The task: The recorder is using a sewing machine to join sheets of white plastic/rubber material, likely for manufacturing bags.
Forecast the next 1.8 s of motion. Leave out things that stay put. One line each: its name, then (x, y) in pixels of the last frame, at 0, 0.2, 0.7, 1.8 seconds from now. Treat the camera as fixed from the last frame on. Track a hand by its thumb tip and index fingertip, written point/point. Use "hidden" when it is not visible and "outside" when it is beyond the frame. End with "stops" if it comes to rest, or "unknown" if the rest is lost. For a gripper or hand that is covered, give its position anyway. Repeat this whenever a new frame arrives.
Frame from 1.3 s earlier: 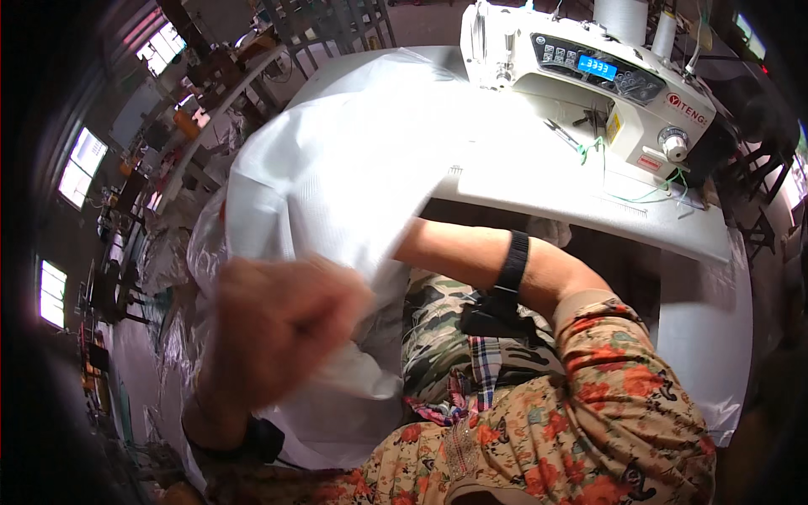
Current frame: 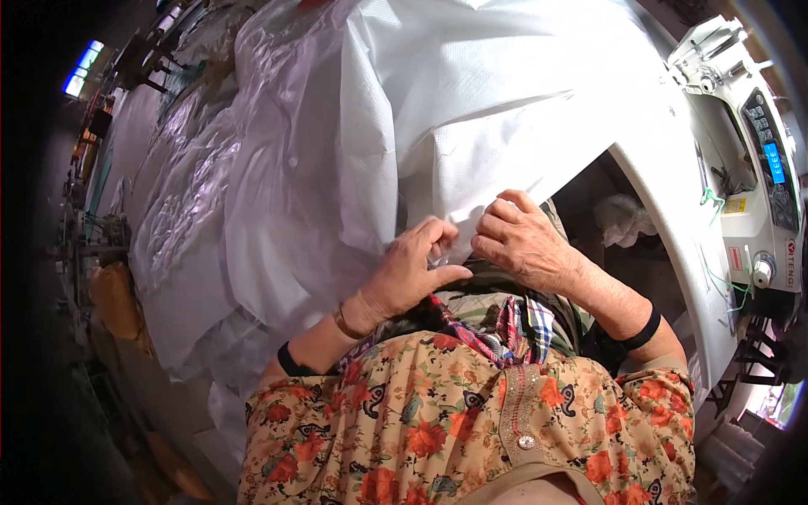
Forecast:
white plastic sheet: (486, 107) (480, 109) (478, 100) (506, 48)
left hand: (465, 263)/(458, 241) (457, 262)/(475, 224) (459, 250)/(474, 223) (443, 223)/(454, 211)
right hand: (486, 257)/(483, 245) (481, 254)/(479, 241) (488, 222)/(498, 215) (588, 143)/(611, 133)

